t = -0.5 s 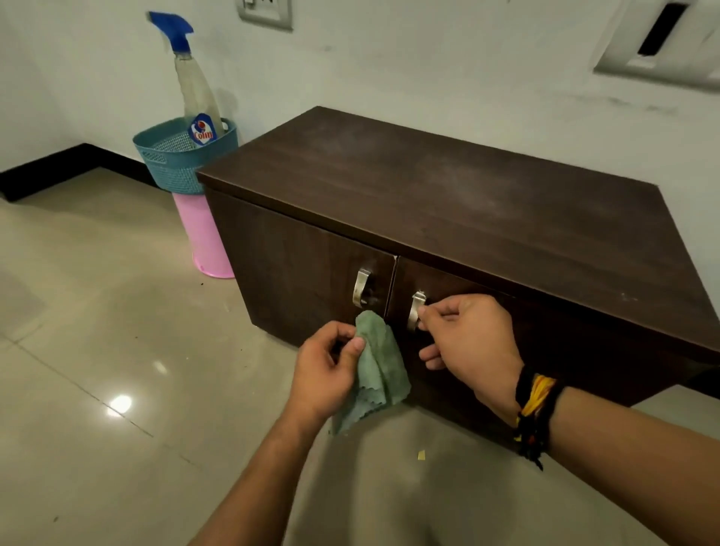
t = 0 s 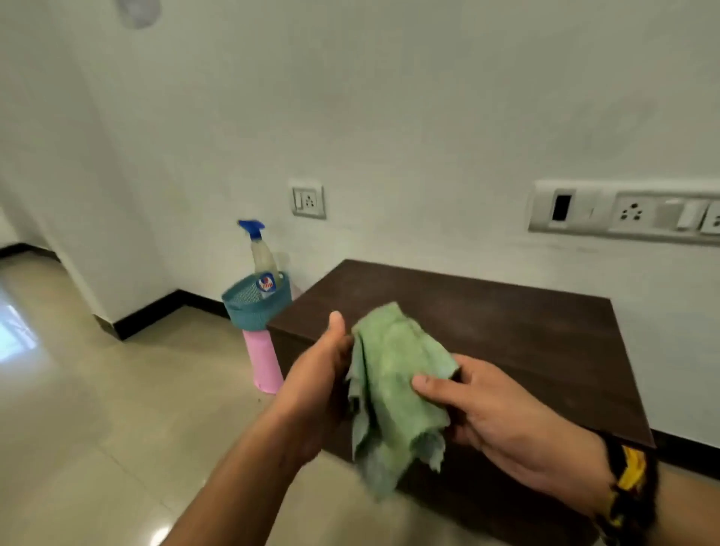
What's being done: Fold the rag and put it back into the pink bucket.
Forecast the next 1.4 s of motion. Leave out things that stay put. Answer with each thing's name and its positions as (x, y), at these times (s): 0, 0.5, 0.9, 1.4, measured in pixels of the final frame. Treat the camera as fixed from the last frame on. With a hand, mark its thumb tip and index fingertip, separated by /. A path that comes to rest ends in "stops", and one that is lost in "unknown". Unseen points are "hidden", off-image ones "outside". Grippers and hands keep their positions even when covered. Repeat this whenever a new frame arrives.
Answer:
green rag: (394, 388) (473, 361) (404, 262) (299, 282)
left hand: (350, 313)/(397, 342) (421, 350)/(432, 325) (331, 244)/(363, 244) (279, 269)/(282, 263)
right hand: (416, 371)/(396, 369) (506, 352)/(476, 337) (455, 239)/(433, 238) (323, 284)/(324, 270)

